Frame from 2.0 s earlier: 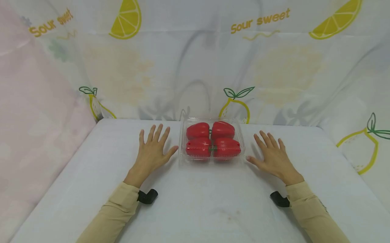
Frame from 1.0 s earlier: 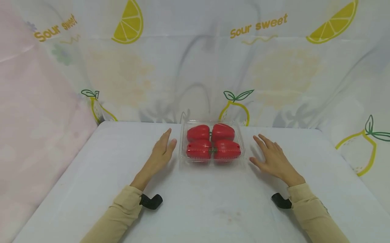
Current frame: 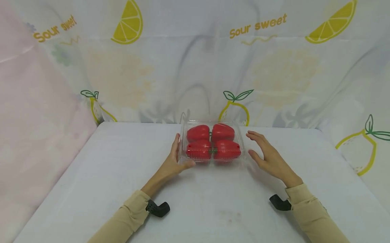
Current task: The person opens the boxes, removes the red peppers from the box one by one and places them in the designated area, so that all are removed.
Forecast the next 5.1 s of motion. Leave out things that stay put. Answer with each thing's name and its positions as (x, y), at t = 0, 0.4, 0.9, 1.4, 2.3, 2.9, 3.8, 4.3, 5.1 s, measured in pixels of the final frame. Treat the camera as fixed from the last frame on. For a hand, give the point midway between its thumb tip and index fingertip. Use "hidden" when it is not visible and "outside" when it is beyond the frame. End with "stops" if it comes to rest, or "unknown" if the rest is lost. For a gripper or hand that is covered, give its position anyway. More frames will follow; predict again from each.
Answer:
right hand: (245, 144) (239, 147) (231, 155) (231, 154) (232, 155) (232, 155) (232, 153) (233, 154) (235, 154)

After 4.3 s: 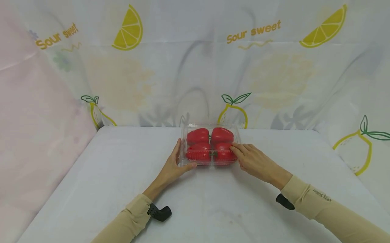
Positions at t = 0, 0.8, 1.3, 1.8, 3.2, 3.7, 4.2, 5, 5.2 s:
clear plastic clamshell box: (211, 144) (211, 145) (212, 144) (212, 142) (212, 136) stops
right hand: (232, 156) (234, 156) (234, 152) (238, 139) (238, 109) (234, 116) (233, 118) (233, 129) (229, 137)

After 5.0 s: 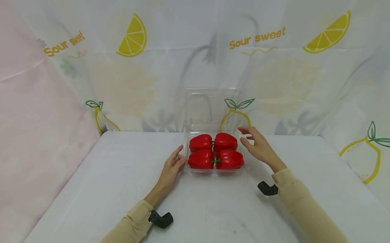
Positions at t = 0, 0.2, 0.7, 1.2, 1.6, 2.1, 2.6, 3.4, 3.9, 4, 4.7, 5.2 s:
right hand: (237, 134) (233, 142) (224, 156) (223, 159) (223, 159) (224, 160) (224, 159) (225, 155) (226, 152) (226, 152) (228, 149) (231, 146)

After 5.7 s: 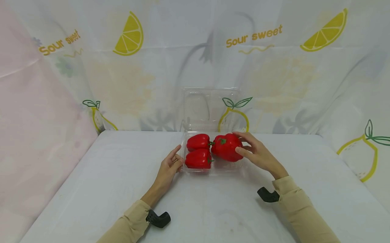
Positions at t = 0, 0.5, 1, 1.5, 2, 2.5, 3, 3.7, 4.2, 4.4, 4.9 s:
red bell pepper: (230, 147) (233, 142) (237, 139) (241, 137) (248, 134) (253, 136) (253, 138) (251, 139) stops
right hand: (231, 142) (236, 137) (241, 133) (244, 130) (251, 128) (256, 128) (255, 131) (253, 132) (251, 134) (253, 135) (255, 132)

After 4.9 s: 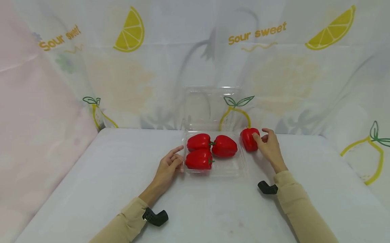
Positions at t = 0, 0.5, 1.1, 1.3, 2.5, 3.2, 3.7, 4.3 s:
right hand: (257, 132) (252, 129) (233, 139) (225, 144) (218, 147) (218, 146) unknown

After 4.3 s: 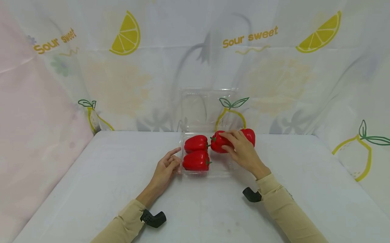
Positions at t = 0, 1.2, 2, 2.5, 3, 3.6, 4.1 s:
red bell pepper: (222, 142) (232, 133) (242, 128) (248, 127) (255, 126) (262, 128) (267, 132)
right hand: (218, 142) (230, 132) (242, 126) (249, 123) (257, 121) (266, 121) (271, 124)

